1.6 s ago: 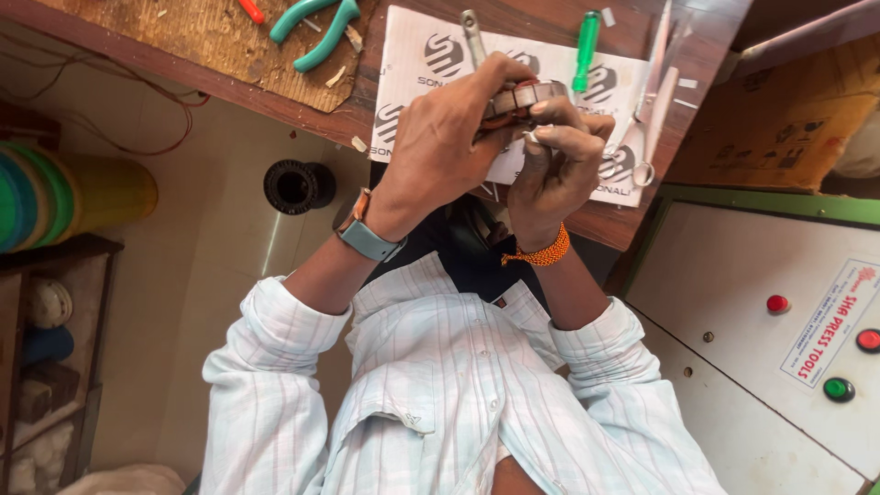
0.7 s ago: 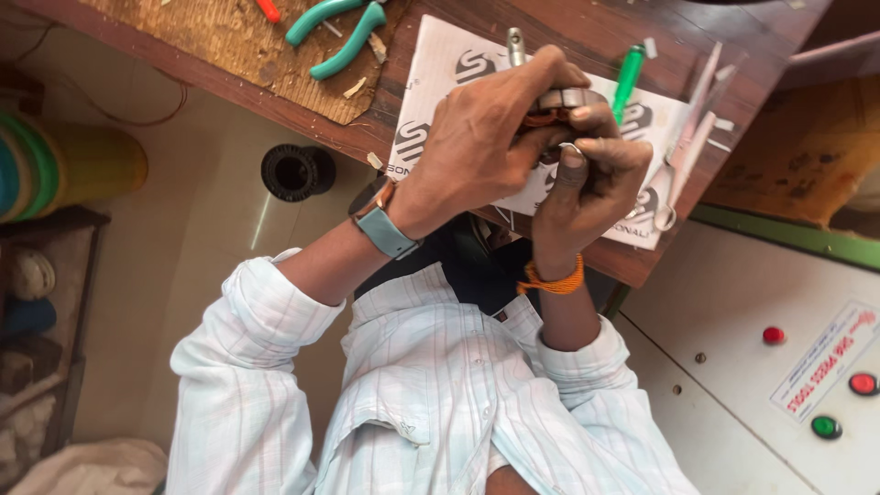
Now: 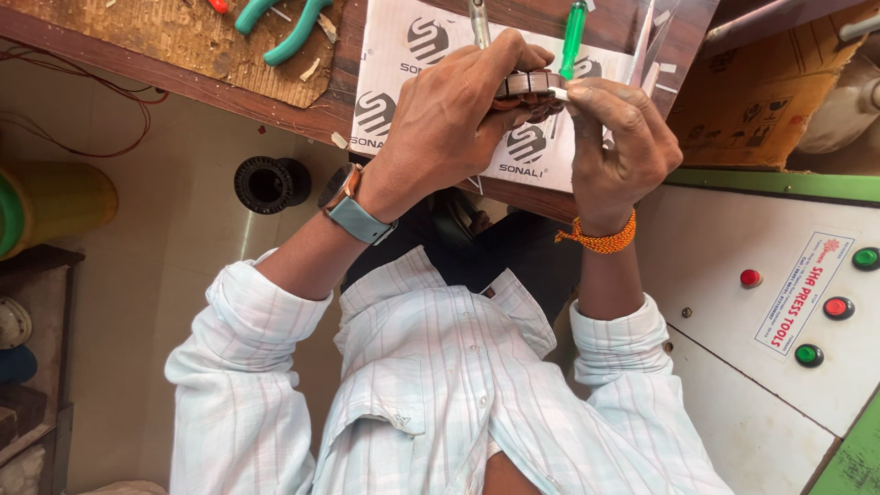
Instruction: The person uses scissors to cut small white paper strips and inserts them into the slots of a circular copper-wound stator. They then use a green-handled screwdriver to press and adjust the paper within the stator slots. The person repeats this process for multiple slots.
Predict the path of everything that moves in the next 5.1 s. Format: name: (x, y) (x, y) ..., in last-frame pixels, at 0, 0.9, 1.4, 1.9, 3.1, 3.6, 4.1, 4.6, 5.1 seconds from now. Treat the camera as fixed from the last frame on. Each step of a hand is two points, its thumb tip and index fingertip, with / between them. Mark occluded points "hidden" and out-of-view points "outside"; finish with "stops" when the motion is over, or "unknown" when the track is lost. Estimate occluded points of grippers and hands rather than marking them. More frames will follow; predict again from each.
circular copper-wound stator: (523, 92) (515, 94) (522, 92) (503, 105) (508, 96) (511, 100) stops
small white paper strip: (560, 94) (543, 107) (526, 106) (520, 118) (503, 114) (509, 116) (525, 111) (511, 115) (513, 115)
left hand: (526, 107)/(533, 63) (530, 110)/(530, 64) (527, 110)/(525, 62) (516, 130)/(521, 77) (511, 119)/(512, 78) (508, 126)/(512, 80) (507, 124)/(491, 94) stops
right hand: (563, 94)/(580, 89) (558, 108)/(562, 106) (538, 107)/(544, 102) (529, 118)/(536, 110) (507, 121)/(510, 115) (509, 125)/(512, 124) (544, 111)/(538, 111) (528, 112)/(521, 115) (524, 114)/(526, 114)

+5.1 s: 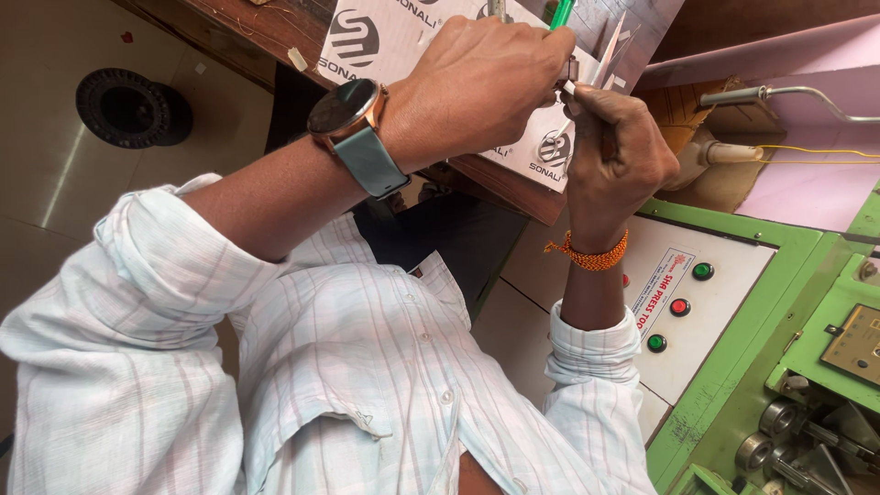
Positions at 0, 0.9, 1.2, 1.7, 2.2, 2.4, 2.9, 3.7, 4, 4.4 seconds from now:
circular copper-wound stator: (567, 71) (564, 68) (564, 72) (571, 71) (565, 76) (568, 67) (569, 71) (538, 81) (507, 73) (510, 84)
small white paper strip: (569, 88) (560, 80) (561, 83) (562, 86) (563, 90) (564, 80) (566, 83) (536, 91) (511, 87) (505, 103)
left hand: (546, 94)/(540, 61) (528, 80)/(535, 58) (532, 92)/(534, 61) (525, 84)/(536, 61) (530, 97)/(533, 67) (549, 86)/(541, 54) (541, 92)/(537, 58) (514, 104)/(553, 56) (499, 117)/(527, 41) (499, 93)/(518, 57)
right hand: (579, 90)/(587, 90) (564, 88)/(567, 88) (557, 95)/(565, 92) (572, 95)/(576, 93) (566, 104)/(572, 92) (568, 92)/(575, 86) (575, 94)/(578, 86) (553, 111)/(581, 58) (532, 111)/(539, 48) (511, 117)/(529, 44)

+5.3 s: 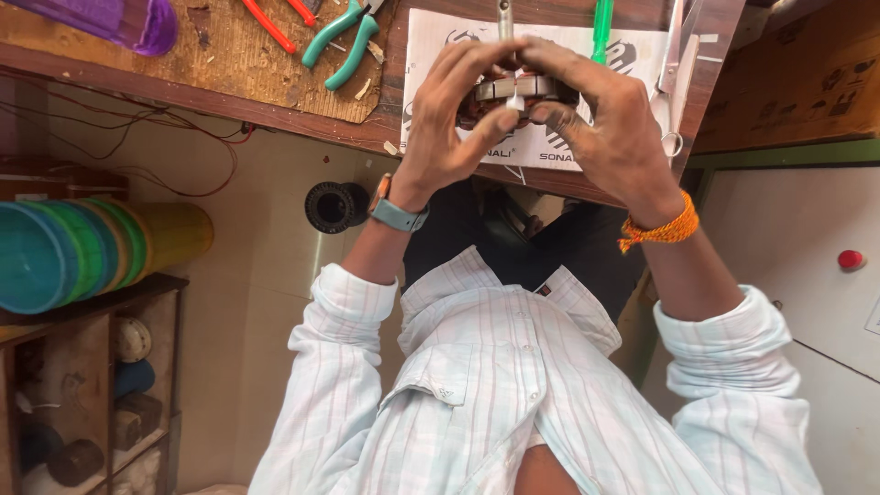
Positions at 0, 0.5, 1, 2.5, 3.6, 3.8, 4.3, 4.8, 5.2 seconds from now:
circular copper-wound stator: (520, 94) (518, 102) (517, 103) (516, 98) (498, 85) (488, 71) (492, 77) stops
small white paper strip: (516, 100) (504, 114) (502, 116) hidden (622, 114) (606, 121) (531, 159) (513, 162) (525, 170)
left hand: (512, 108)/(513, 46) (521, 126)/(515, 77) (519, 125)/(511, 79) (532, 127)/(517, 48) (498, 88)/(487, 36) (487, 71)/(472, 12) (503, 159)/(504, 143) (507, 165)/(506, 157) (517, 185)/(521, 150)
right hand: (526, 115)/(530, 51) (519, 122)/(524, 70) (518, 126)/(522, 71) (538, 111)/(553, 89) (624, 120)/(623, 115) (615, 128)/(611, 118) (543, 151)/(550, 148) (513, 166)/(524, 165) (538, 167)/(539, 164)

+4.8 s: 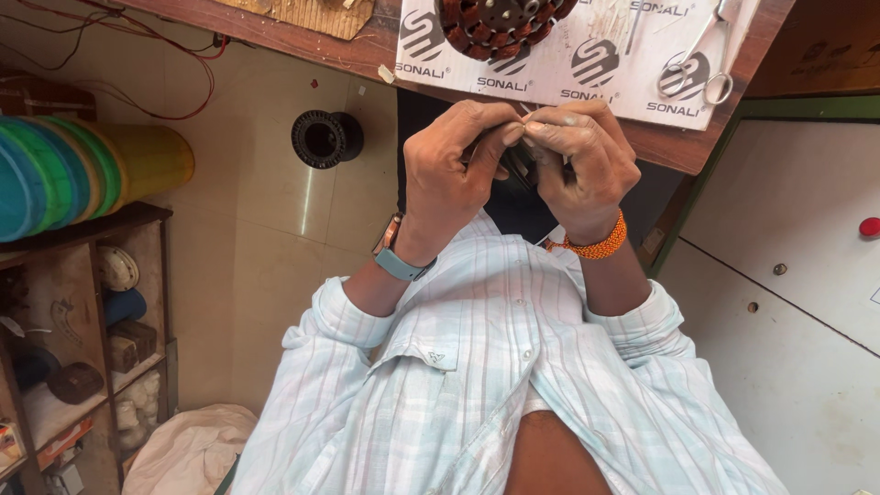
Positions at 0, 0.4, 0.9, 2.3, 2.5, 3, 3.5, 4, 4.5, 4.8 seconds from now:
circular copper-wound stator: (503, 14) (503, 14) (503, 14) (530, 38) (528, 39) (525, 38) (527, 34) (524, 30) (530, 21) (530, 19)
small white paper strip: (524, 121) (536, 129) (521, 137) (570, 46) (559, 52) (550, 51) (529, 51) (543, 42) (542, 34) (538, 31)
left hand: (516, 125)/(516, 115) (527, 149)/(534, 107) (523, 141)/(517, 135) (541, 68)/outside (543, 69)/outside (534, 60)/outside (543, 53)/outside (532, 52)/outside (539, 40)/outside (544, 39)/(531, 5)
right hand: (522, 124)/(536, 125) (552, 128)/(552, 123) (537, 134)/(528, 140) (576, 35)/(584, 39) (573, 40)/(573, 46) (579, 45)/(571, 43) (548, 54)/(543, 48) (569, 44)/(562, 28) (565, 42)/(554, 39) (568, 38)/(552, 35)

